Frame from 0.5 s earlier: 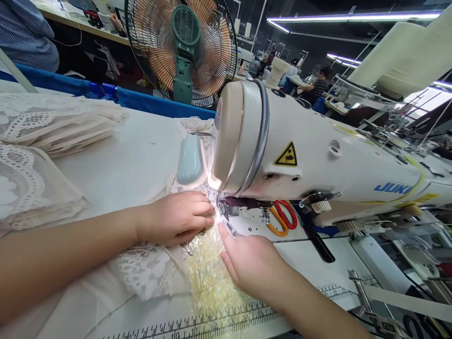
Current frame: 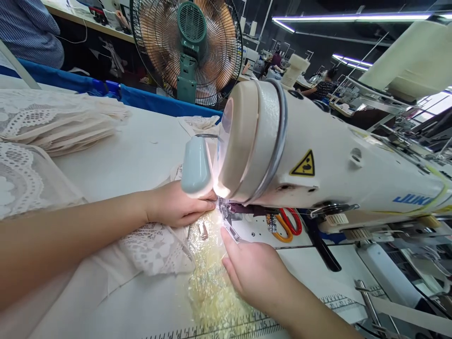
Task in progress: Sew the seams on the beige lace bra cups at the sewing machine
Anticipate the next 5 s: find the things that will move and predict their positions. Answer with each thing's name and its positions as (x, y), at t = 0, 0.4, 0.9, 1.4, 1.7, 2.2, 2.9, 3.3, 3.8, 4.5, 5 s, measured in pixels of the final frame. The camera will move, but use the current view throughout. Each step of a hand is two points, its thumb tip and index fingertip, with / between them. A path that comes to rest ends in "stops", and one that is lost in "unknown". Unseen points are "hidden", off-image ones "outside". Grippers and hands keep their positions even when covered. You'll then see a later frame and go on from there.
beige lace bra piece: (160, 240) (166, 240) (176, 265) (190, 260) (193, 257) (193, 255) (199, 234) (201, 230) (200, 210) (204, 208) (205, 210)
left hand: (205, 210)/(211, 215) (189, 230)/(177, 238) (199, 221)/(195, 225) (206, 222)/(206, 224) (201, 219)/(207, 217) (200, 224)/(207, 222) (203, 198)/(203, 202) (197, 220)/(205, 212) (192, 223)/(199, 191) (194, 199)/(198, 180) unknown
right hand: (227, 261)/(221, 229) (229, 281)/(220, 273) (202, 300)/(192, 309) (218, 274)/(219, 298) (219, 270)/(218, 289) (222, 266)/(217, 258) (227, 245)/(222, 226) (240, 273)/(219, 237) (229, 257)/(221, 218) (252, 295)/(228, 271) (248, 282)/(227, 269)

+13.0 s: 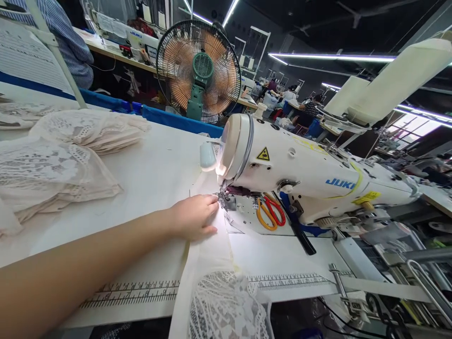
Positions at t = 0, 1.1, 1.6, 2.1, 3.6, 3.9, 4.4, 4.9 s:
beige lace bra piece: (215, 287) (208, 256) (202, 245) (197, 234) (177, 227) (173, 229) (174, 218) (177, 217)
left hand: (213, 229)/(217, 209) (218, 233)/(211, 232) (220, 225)/(215, 220) unknown

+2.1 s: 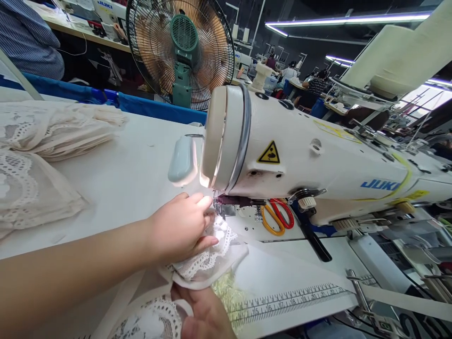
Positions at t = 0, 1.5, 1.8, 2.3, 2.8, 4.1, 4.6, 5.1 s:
beige lace bra piece: (178, 273) (157, 253) (152, 256) (154, 240) (158, 237) (185, 253) (188, 250) (192, 234)
right hand: (178, 331)/(153, 275) (235, 263)/(218, 244) (231, 260)/(217, 230) (227, 256)/(218, 226) (229, 260)/(219, 232) (214, 261)/(210, 263) (218, 249)/(213, 241) (221, 238)/(220, 244)

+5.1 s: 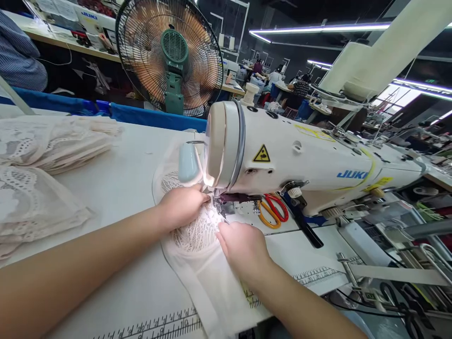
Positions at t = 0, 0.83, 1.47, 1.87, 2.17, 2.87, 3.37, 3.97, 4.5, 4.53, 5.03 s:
beige lace bra piece: (196, 234) (197, 222) (200, 213) (202, 209) (202, 208) (196, 202) (199, 200) (196, 192) (192, 173) stops
right hand: (223, 235)/(223, 241) (236, 253)/(218, 226) (237, 255)/(221, 225) (247, 276)/(223, 250) (250, 270)/(225, 257) (238, 265)/(221, 253) (240, 261)/(222, 247) (239, 249)/(219, 223) (230, 258)/(218, 232) (229, 258)/(217, 232) (227, 254)/(219, 239)

